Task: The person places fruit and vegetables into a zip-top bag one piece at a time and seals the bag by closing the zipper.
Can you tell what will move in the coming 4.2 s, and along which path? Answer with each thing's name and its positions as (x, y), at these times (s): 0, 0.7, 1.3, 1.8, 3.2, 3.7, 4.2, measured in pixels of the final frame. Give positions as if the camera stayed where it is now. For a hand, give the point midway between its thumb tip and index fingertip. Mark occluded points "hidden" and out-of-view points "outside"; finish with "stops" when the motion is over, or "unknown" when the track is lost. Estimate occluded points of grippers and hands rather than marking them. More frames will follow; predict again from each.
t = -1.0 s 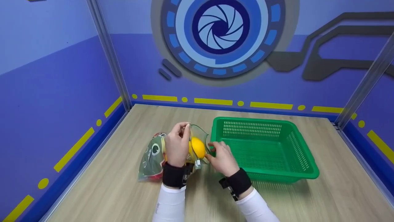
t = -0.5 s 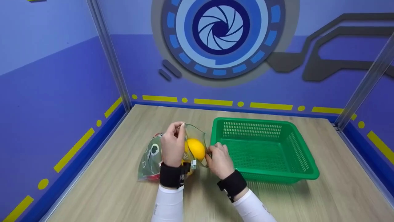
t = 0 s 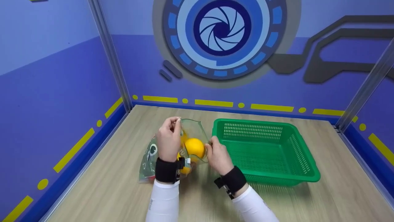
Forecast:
clear zip-top bag of fruit and vegetables: (174, 154) (179, 138) (186, 144) (188, 145) (189, 139) (189, 137) (190, 135)
left hand: (182, 122) (158, 92) (185, 95) (186, 96) (186, 97) (184, 106) (182, 102)
right hand: (209, 146) (199, 97) (189, 98) (190, 101) (188, 108) (186, 107) (196, 110)

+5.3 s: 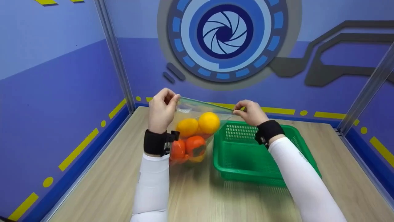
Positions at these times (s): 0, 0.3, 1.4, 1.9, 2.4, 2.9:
clear zip-top bag of fruit and vegetables: (195, 132) (195, 132) (188, 150) (186, 150) (180, 156) (179, 155)
left hand: (180, 100) (183, 100) (184, 106) (182, 129) (188, 135) (194, 133)
right hand: (235, 114) (218, 131) (193, 127) (197, 128) (199, 129) (203, 126)

